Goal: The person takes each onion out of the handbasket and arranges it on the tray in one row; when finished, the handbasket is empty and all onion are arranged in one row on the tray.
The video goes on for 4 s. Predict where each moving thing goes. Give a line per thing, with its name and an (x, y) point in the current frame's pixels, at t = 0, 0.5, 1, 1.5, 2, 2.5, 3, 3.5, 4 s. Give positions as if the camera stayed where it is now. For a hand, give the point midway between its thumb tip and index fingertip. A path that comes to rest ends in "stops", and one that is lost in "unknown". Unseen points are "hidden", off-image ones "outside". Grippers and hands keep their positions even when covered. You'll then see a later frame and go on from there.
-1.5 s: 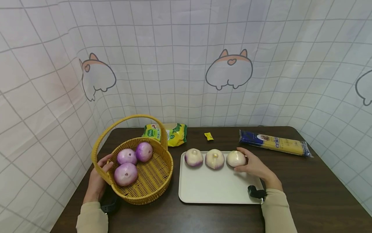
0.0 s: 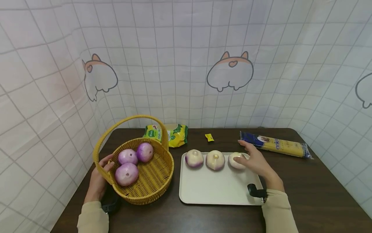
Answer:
right hand: (234, 148) (220, 145) (196, 155) (176, 162) (158, 167) (140, 174) (133, 174) (129, 175) (128, 179)

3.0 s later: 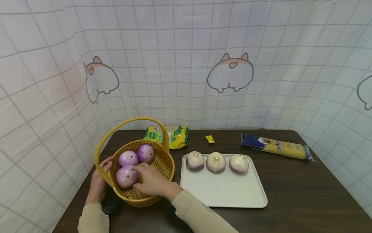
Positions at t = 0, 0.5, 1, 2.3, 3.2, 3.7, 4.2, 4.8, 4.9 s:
purple onion: (127, 177) (126, 178) (128, 182) (140, 174) (162, 170) (174, 167) (186, 166) (194, 169) (194, 169)
right hand: (134, 176) (129, 176) (129, 181) (140, 171) (162, 168) (174, 163) (185, 163) (191, 167) (192, 167)

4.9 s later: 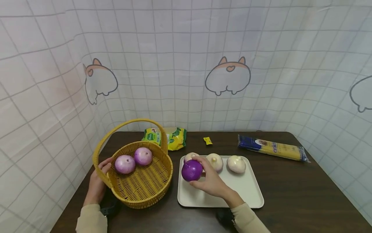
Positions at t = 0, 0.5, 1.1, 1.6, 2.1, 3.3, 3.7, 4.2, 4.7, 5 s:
purple onion: (192, 170) (193, 174) (191, 180) (192, 182) (192, 183) (193, 183) (192, 178) stops
right hand: (190, 168) (194, 170) (192, 178) (194, 179) (195, 181) (197, 177) (196, 174) (196, 164) (173, 162) (164, 167)

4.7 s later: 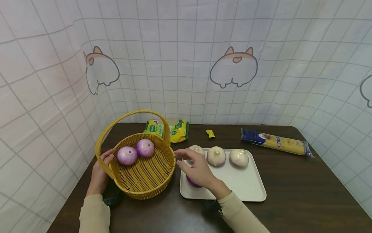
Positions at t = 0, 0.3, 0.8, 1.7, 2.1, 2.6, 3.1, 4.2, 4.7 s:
purple onion: (127, 155) (127, 155) (127, 155) (127, 155) (127, 155) (127, 155) (127, 155) (127, 174) (128, 178)
purple onion: (145, 148) (145, 148) (145, 148) (145, 148) (145, 148) (144, 148) (138, 151) (132, 153) (132, 153)
right hand: (176, 156) (166, 161) (154, 158) (147, 146) (147, 144) (144, 149) (143, 155) (133, 169) (129, 176)

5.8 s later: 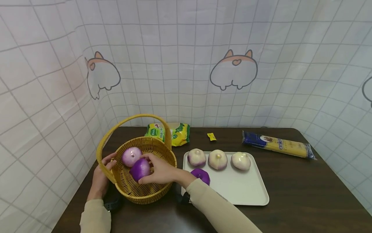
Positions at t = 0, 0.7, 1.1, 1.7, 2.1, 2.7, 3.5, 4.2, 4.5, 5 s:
purple onion: (140, 170) (152, 171) (162, 169) (178, 169) (192, 166) (213, 165) (225, 174) (223, 181) stops
right hand: (142, 166) (153, 167) (162, 164) (176, 165) (190, 163) (211, 161) (221, 169) (220, 177) stops

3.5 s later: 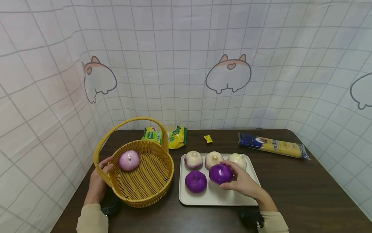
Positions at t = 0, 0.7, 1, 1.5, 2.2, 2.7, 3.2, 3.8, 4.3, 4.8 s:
purple onion: (221, 174) (220, 182) stops
right hand: (218, 170) (217, 178) (217, 179) (217, 179) (218, 176) (217, 177) (219, 172) (220, 163) (208, 165) (182, 168)

